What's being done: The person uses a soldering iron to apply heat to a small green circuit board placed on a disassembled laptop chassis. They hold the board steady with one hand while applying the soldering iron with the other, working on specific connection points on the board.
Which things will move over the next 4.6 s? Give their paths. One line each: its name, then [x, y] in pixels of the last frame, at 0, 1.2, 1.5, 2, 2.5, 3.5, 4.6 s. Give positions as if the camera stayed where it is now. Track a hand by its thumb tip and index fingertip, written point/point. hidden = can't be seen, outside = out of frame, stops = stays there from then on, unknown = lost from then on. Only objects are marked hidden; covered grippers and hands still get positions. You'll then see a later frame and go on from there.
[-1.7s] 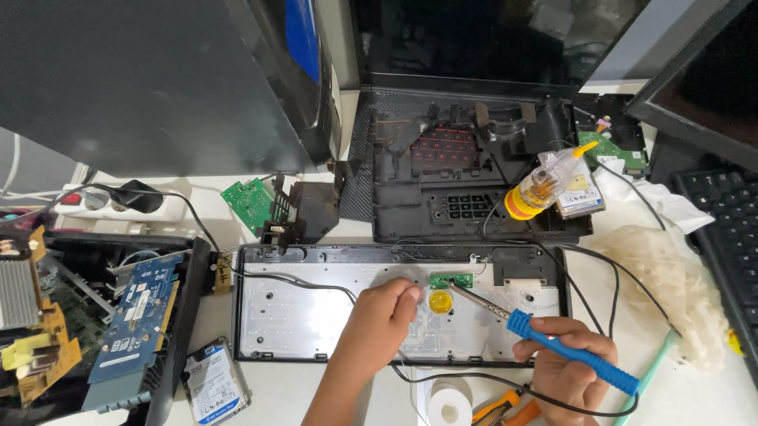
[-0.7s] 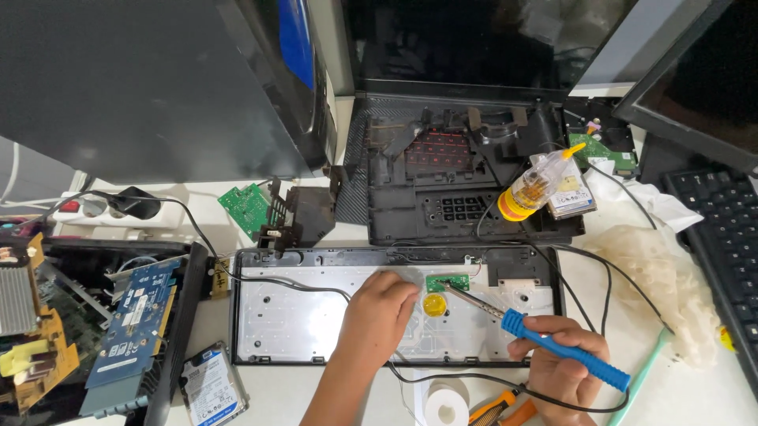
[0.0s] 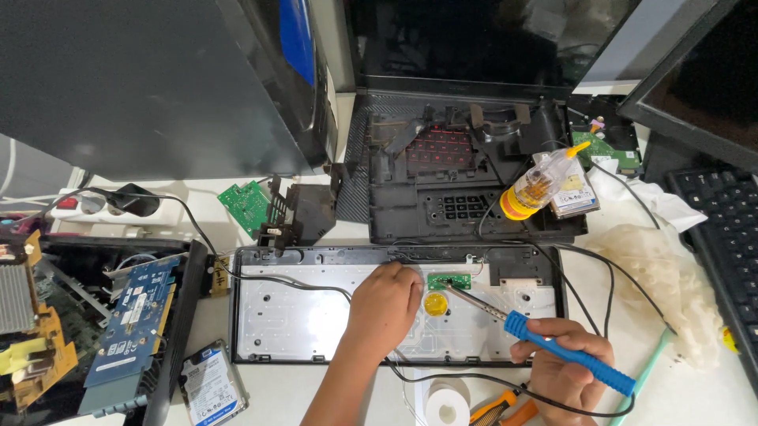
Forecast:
left hand: [414, 285]/[417, 290] [407, 280]/[415, 284] [393, 278]/[419, 274] [403, 282]/[416, 279] [420, 283]/[418, 287] [418, 274]/[422, 286] [415, 273]/[421, 285]

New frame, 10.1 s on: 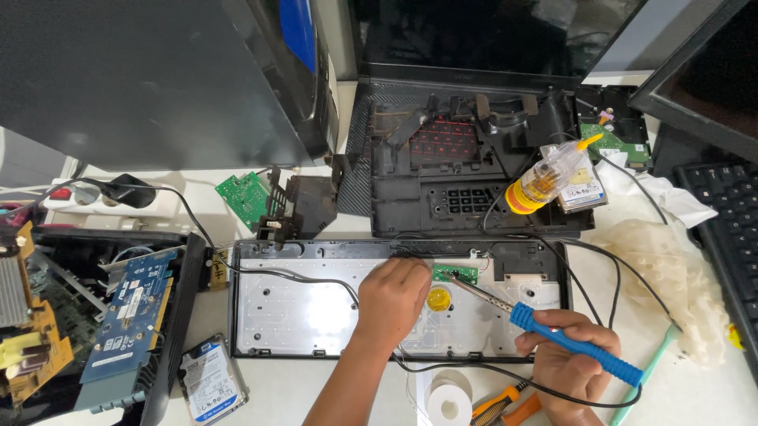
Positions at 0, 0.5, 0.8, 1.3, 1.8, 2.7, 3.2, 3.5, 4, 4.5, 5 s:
blue-handled soldering iron: [539, 325] [538, 325] [539, 326] [539, 325] [539, 325] [539, 325] [541, 326] [539, 325] [539, 325] [539, 327] [539, 346]
right hand: [592, 360]/[570, 331] [592, 361]/[572, 331] [592, 361]/[572, 332] [594, 360]/[572, 331] [593, 361]/[573, 331] [593, 360]/[571, 330] [597, 363]/[573, 332] [593, 361]/[570, 331] [594, 360]/[571, 331] [593, 361]/[571, 333] [552, 363]/[563, 369]

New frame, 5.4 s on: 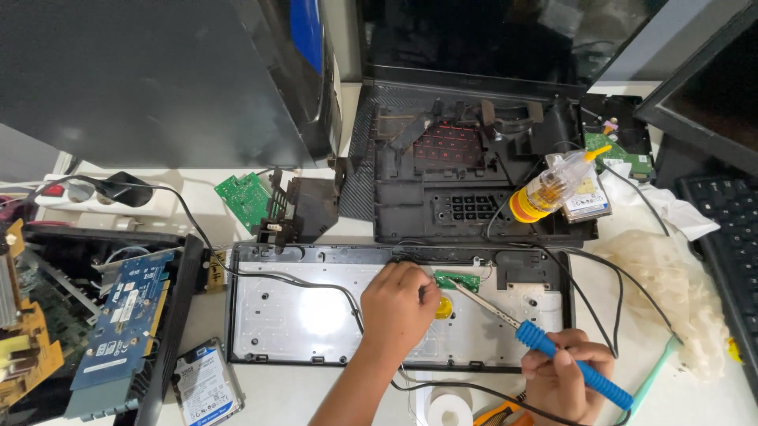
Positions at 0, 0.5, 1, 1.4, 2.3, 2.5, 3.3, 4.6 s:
right hand: [564, 353]/[569, 357] [562, 345]/[563, 349] [563, 339]/[565, 341] [560, 337]/[564, 339] stops

